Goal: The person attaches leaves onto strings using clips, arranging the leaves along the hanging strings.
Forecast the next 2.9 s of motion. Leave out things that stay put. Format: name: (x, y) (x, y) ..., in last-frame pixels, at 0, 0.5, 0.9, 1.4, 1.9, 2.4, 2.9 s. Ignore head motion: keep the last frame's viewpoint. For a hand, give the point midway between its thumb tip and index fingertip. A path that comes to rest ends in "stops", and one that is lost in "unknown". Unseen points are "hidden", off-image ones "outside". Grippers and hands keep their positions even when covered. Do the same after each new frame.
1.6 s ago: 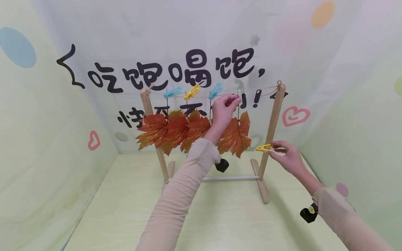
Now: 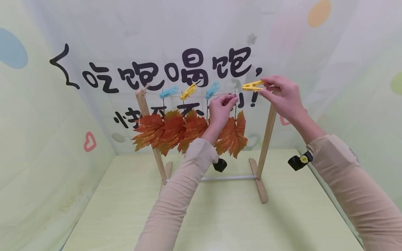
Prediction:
yellow clothespin: (252, 86) (249, 89) (248, 89) (246, 87) (243, 89) stops
right hand: (252, 88) (249, 88) (247, 87) (246, 85) (243, 87) stops

